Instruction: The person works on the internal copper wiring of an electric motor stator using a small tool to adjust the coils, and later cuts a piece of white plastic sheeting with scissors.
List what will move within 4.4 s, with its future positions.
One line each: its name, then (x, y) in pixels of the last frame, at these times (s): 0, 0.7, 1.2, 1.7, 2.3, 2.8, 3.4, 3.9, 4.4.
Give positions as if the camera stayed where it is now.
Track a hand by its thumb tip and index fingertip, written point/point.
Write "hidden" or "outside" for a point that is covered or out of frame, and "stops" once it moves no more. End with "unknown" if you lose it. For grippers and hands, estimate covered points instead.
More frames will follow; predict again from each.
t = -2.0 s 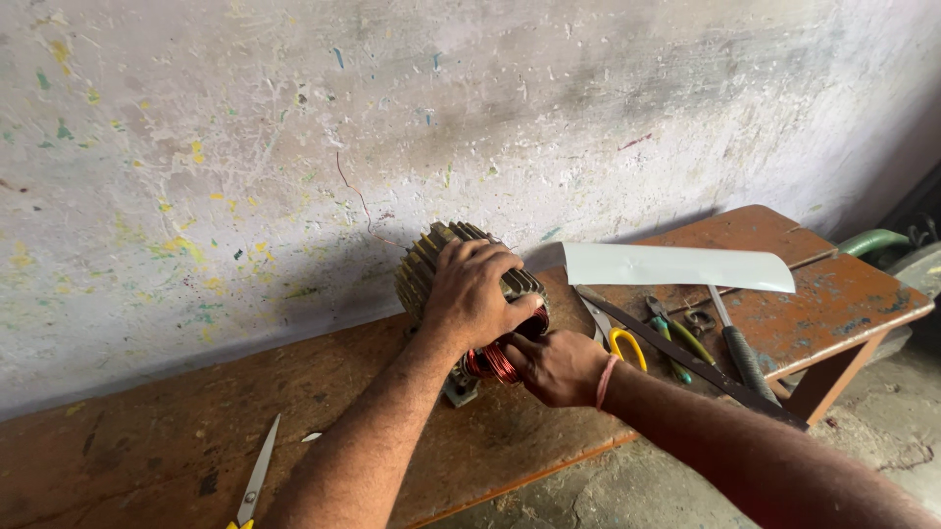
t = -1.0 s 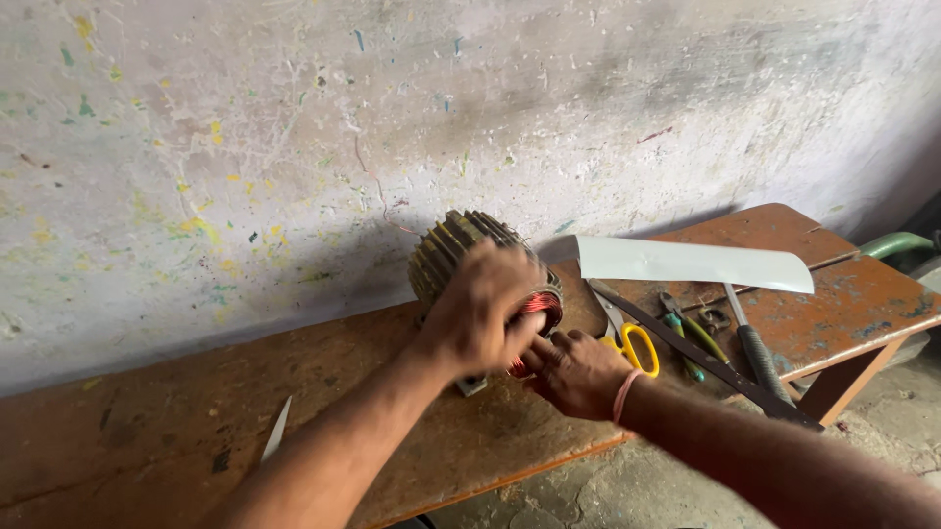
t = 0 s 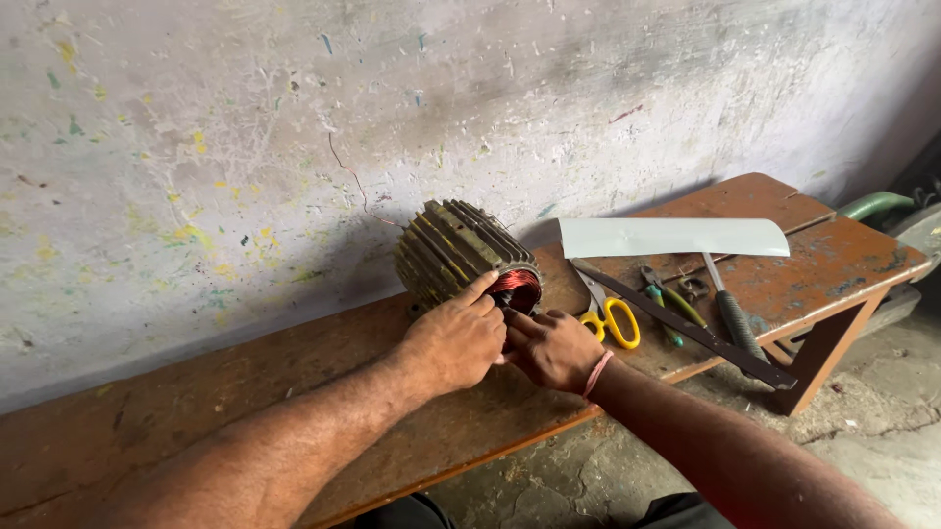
left hand: (499, 355)/(474, 331) (493, 354)/(490, 329) (493, 352)/(473, 344) (499, 352)/(485, 332) (499, 350)/(486, 347) (502, 352)/(483, 331) (497, 345)/(487, 335) (499, 388)/(489, 366) (501, 375)/(497, 350)
right hand: (507, 363)/(502, 333) (499, 362)/(504, 332) (515, 356)/(513, 338) (521, 337)/(505, 324) (513, 325)/(507, 314) (510, 357)/(509, 337) (500, 360)/(504, 338) (517, 363)/(511, 313) (495, 355)/(491, 316)

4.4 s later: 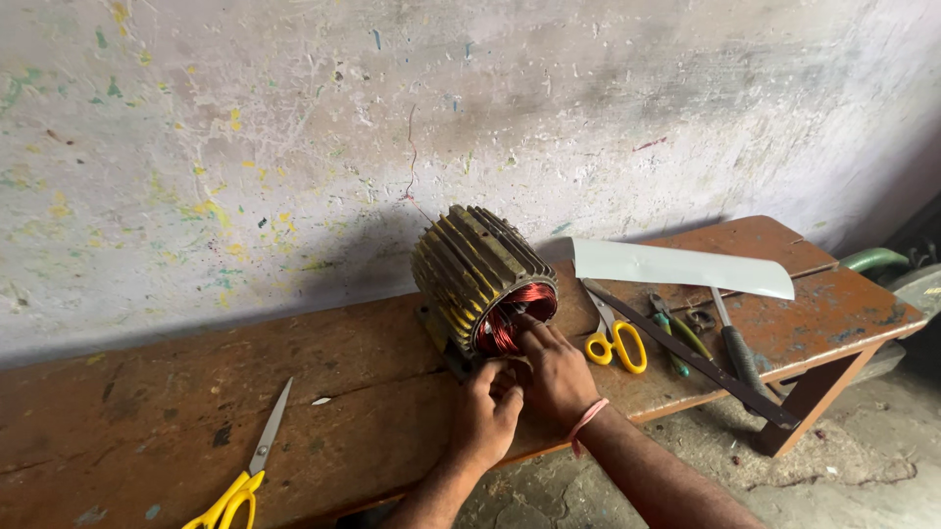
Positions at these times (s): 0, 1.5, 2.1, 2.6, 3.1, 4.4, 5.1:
finned motor stator with copper windings: (481, 279) (471, 272) (474, 272) (476, 276) (473, 277) (486, 273) (471, 300)
left hand: (519, 390)/(517, 365) (516, 391)/(515, 390) (509, 390)/(506, 394) (519, 395)/(513, 389) (518, 403)/(515, 403) (475, 254)/(449, 220) (466, 305)/(397, 291)
right hand: (515, 369)/(515, 330) (520, 368)/(511, 315) (542, 348)/(526, 324) (535, 352)/(521, 326) (530, 347)/(524, 315) (516, 216)/(491, 230) (550, 243)/(525, 266)

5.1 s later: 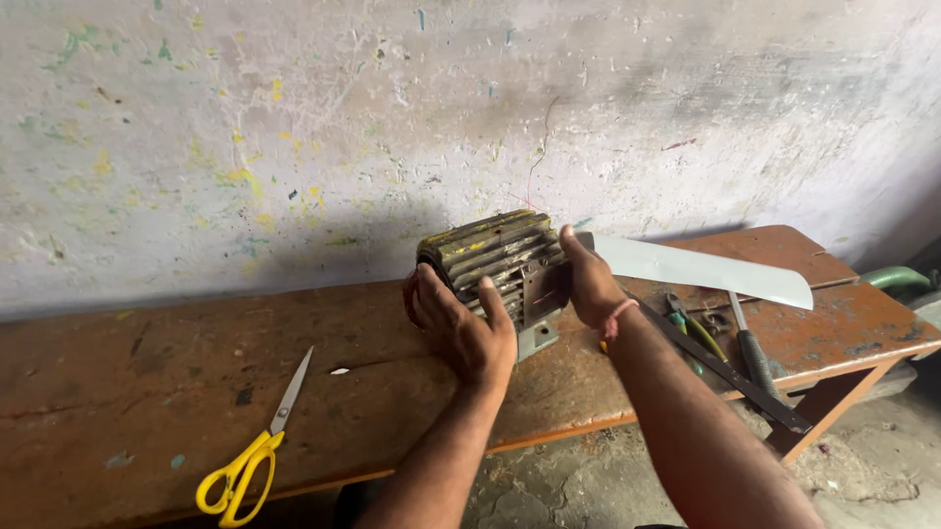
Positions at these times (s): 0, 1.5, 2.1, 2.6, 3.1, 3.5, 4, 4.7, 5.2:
finned motor stator with copper windings: (493, 279) (481, 275) (494, 260) (486, 268) stops
long dark flat blade tool: (709, 361) (693, 352) (685, 436) (612, 444) (536, 371) (535, 359) (554, 347) (533, 368) (546, 372)
left hand: (490, 283)/(424, 264) (472, 356)/(417, 332) (495, 306)/(431, 299) (490, 315)/(468, 313) (497, 319)/(471, 304) (494, 317)/(451, 302) (494, 319)/(462, 302) (496, 322)/(457, 305) (501, 321)/(467, 307)
right hand: (572, 231)/(545, 253) (639, 326)/(658, 323) (654, 407)/(644, 368) (638, 456)/(602, 384) (521, 337)/(514, 323) (518, 331)/(513, 323) (526, 336)/(531, 337) (520, 334)/(525, 311) (525, 336)/(526, 313)

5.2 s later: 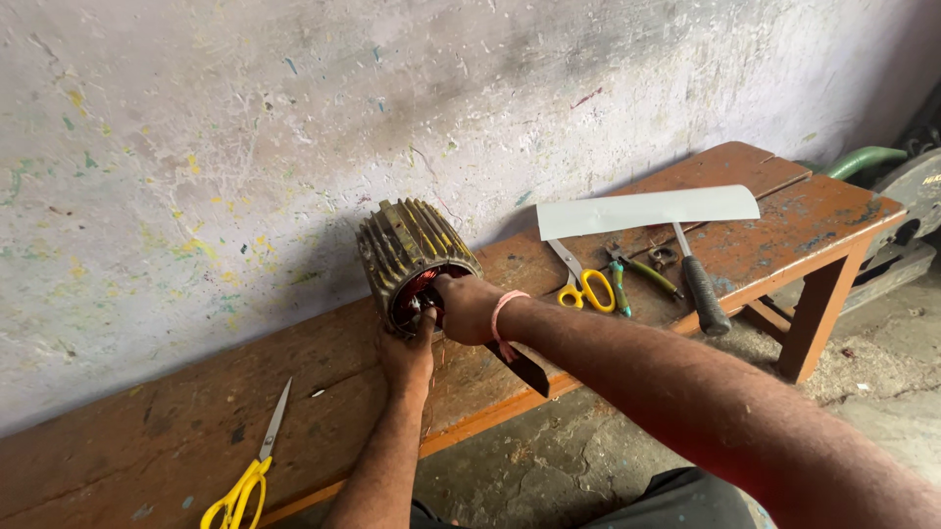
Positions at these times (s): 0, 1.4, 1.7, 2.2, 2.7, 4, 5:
long dark flat blade tool: (493, 345) (542, 379) (530, 372) (533, 365) (512, 346) (548, 364) (494, 358)
right hand: (447, 317)/(449, 296) (508, 356)/(471, 336) (500, 347)/(472, 332) (488, 333)/(458, 319) (462, 319)/(444, 296) (496, 343)/(458, 311) (452, 337)/(430, 317)

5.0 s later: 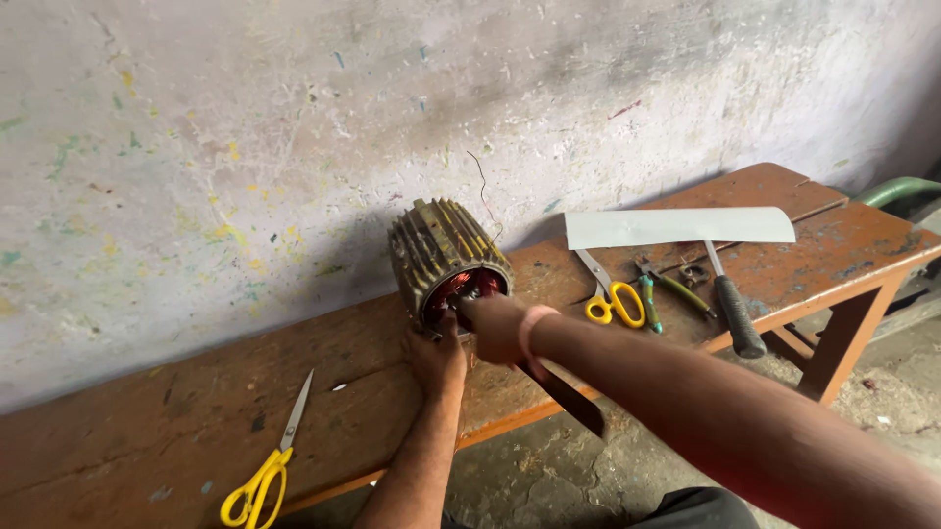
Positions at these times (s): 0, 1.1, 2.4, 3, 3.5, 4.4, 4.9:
long dark flat blade tool: (529, 367) (514, 364) (532, 370) (535, 349) (577, 387) (523, 358) (537, 376)
left hand: (452, 315)/(422, 316) (462, 316)/(415, 321) (472, 315)/(422, 315) (465, 315)/(426, 320) (456, 312)/(431, 319) (464, 313)/(416, 318) (451, 314)/(430, 318)
right hand: (489, 343)/(467, 321) (471, 320)/(476, 319) (487, 328)/(484, 320) (483, 322)/(465, 299) (528, 360)/(493, 331) (467, 321)/(470, 306) (501, 348)/(489, 339)

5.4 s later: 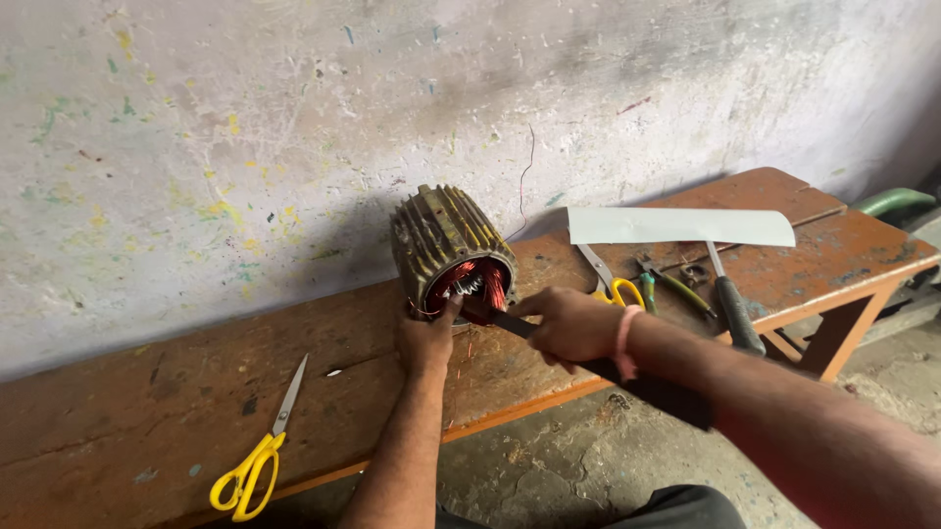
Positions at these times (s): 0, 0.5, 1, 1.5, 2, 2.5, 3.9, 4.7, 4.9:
long dark flat blade tool: (588, 360) (560, 366) (534, 367) (552, 394) (588, 370) (563, 360) (559, 380) (558, 356) (561, 356)
right hand: (534, 342)/(503, 312) (518, 327)/(492, 303) (499, 326)/(473, 305) (511, 356)/(492, 320) (534, 336)/(502, 304) (514, 326)/(494, 297) (516, 347)/(482, 320) (506, 329)/(482, 296) (503, 329)/(479, 293)

